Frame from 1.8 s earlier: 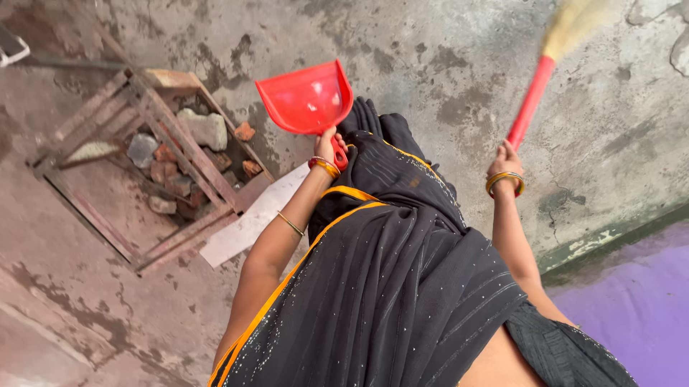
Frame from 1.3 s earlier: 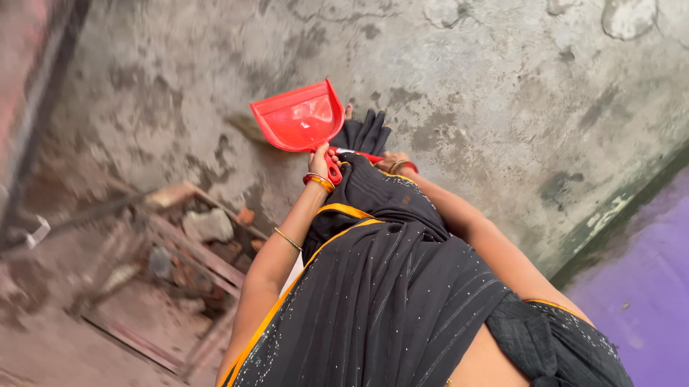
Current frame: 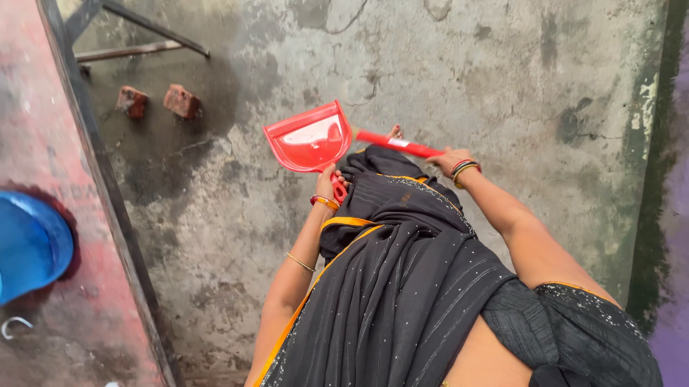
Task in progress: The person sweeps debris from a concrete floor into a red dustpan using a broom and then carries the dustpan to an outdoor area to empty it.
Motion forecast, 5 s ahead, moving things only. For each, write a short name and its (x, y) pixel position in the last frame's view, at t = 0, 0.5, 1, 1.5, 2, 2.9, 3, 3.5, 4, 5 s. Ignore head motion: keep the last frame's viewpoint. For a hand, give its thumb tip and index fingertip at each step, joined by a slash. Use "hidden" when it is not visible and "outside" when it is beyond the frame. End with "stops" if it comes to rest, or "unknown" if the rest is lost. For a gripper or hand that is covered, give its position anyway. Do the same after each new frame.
red plastic dustpan: (311, 141) (365, 71) (416, 19) (402, 13) (402, 43) outside outside outside outside outside
grass broom with red handle: (362, 135) (491, 17) (470, 187) (373, 149) (378, 8) (325, 114) (323, 36) outside (357, 123) (430, 33)
left hand: (332, 164)/(331, 169) (375, 104)/(373, 108) (404, 52)/(400, 56) (386, 39)/(381, 41) (368, 64)/(363, 63) (329, 9)/(328, 11) outside outside outside (432, 10)/(427, 13)
right hand: (435, 163)/(425, 160) (485, 131)/(492, 130) (395, 231)/(399, 240) (319, 184)/(339, 186) (334, 136)/(355, 114) (256, 131)/(275, 137) (268, 95)/(288, 95) (300, 40)/(328, 25) (301, 96)/(317, 117) (379, 74)/(411, 72)

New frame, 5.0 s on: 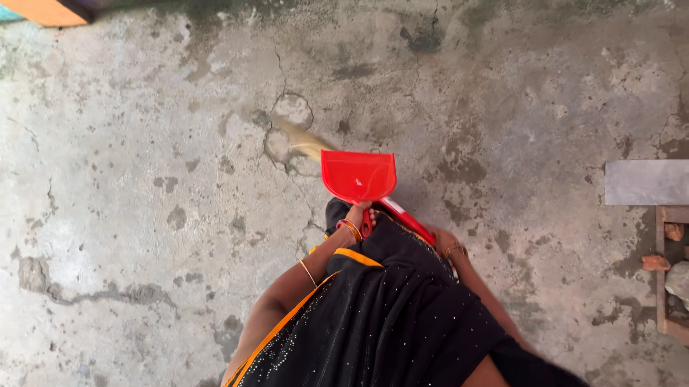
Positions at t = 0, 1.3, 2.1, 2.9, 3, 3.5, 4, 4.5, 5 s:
red plastic dustpan: (358, 180) (357, 91) (392, 76) (317, 110) (323, 107) (355, 79) (366, 79) (359, 92) (308, 94)
grass broom with red handle: (385, 201) (330, 122) (569, 86) (354, 113) (361, 100) (552, 105) (556, 31) (367, 15) (376, 45)
left hand: (370, 200)/(370, 204) (371, 110)/(372, 116) (409, 91)/(411, 94) (336, 124)/(338, 129) (341, 123)/(342, 128) (366, 101)/(366, 109) (378, 100)/(382, 103) (374, 104)/(383, 111) (328, 106)/(335, 112)
right hand: (419, 247)/(416, 218) (425, 138)/(401, 129) (548, 120)/(557, 121) (415, 124)/(395, 110) (431, 129)/(416, 111) (521, 137)/(532, 133) (533, 72)/(536, 69) (404, 51)/(401, 47) (451, 76)/(448, 66)

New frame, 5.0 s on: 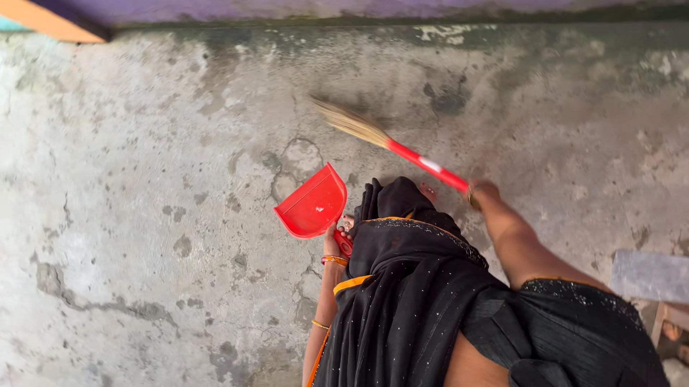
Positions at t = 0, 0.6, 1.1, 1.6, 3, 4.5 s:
red plastic dustpan: (314, 205) (281, 211) (227, 207) (199, 162) (125, 134) (61, 127)
grass broom with red handle: (392, 145) (385, 157) (336, 126) (243, 146) (169, 122) (87, 9)
left hand: (333, 219)/(339, 227) (299, 226)/(305, 231) (251, 218)/(258, 223) (224, 174)/(229, 177) (144, 150)/(149, 157) (83, 128)/(89, 130)
right hand: (464, 197)/(463, 181) (426, 217)/(424, 205) (373, 171)/(372, 164) (314, 136)/(297, 126) (244, 142)/(220, 116) (154, 30)/(133, 8)

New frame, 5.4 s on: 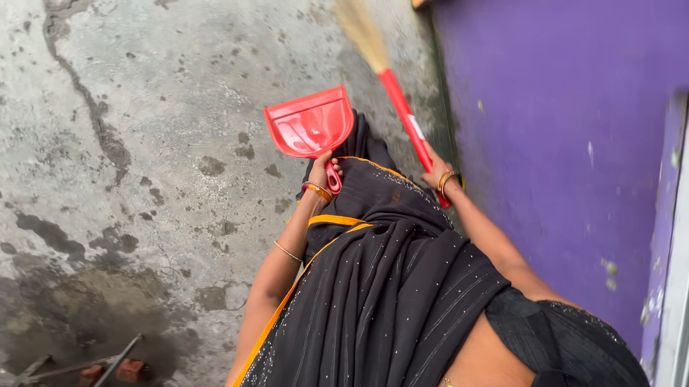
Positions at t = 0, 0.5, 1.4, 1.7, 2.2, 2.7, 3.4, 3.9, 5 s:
red plastic dustpan: (311, 126) (252, 94) (219, 49) (239, 77) (337, 130) (356, 128) (361, 117) (374, 156) (273, 183)
grass broom with red handle: (388, 77) (310, 37) outside outside (297, 143) (335, 66) (242, 21) (347, 114) (205, 185)
left hand: (329, 151)/(330, 157) (278, 113)/(281, 119) (253, 46)/(261, 48) (268, 58)/(274, 59) (341, 104)/(348, 96) (363, 98)/(368, 90) (367, 91)/(373, 84) (375, 128)/(380, 116) (269, 156)/(272, 151)
right hand: (423, 175)/(425, 134) (371, 108)/(363, 70) outside outside (320, 46)/(304, 70) outside outside (336, 84)/(340, 100) (226, 88)/(219, 112)

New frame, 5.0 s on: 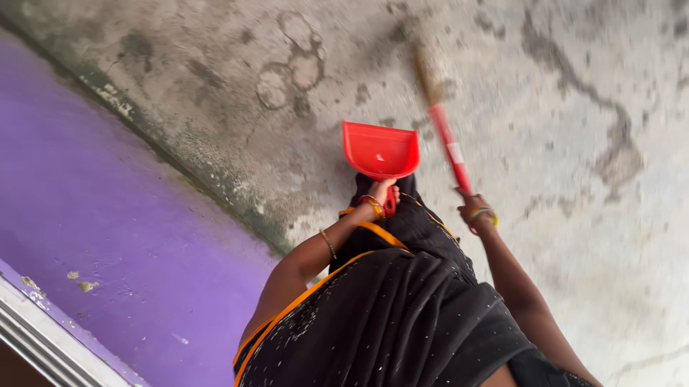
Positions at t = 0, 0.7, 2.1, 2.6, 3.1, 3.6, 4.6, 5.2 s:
red plastic dustpan: (380, 153) (368, 72) (562, 2) outside outside outside outside outside
grass broom with red handle: (436, 111) (414, 84) (634, 70) outside outside outside outside outside
left hand: (396, 175)/(395, 179) (383, 91)/(382, 98) (563, 30)/(555, 40) outside outside outside outside outside
right hand: (455, 206)/(453, 183) (455, 149)/(452, 136) (615, 92)/(603, 99) (670, 7)/(666, 13) outside outside outside outside

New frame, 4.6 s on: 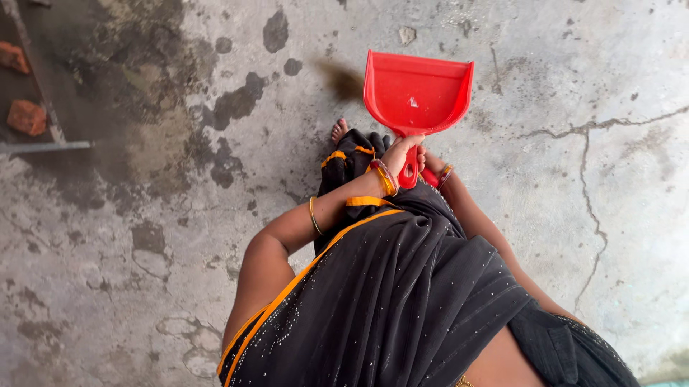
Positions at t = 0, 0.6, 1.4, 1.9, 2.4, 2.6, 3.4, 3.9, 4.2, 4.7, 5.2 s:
red plastic dustpan: (416, 97) (345, 36) outside outside outside outside outside outside outside outside outside
grass broom with red handle: (361, 90) (440, 6) outside outside outside outside outside outside outside outside outside
left hand: (419, 136)/(420, 139) (356, 69)/(358, 76) outside outside outside outside outside outside outside outside outside
right hand: (407, 159)/(405, 148) (419, 71)/(434, 45) outside outside outside outside outside outside outside outside outside

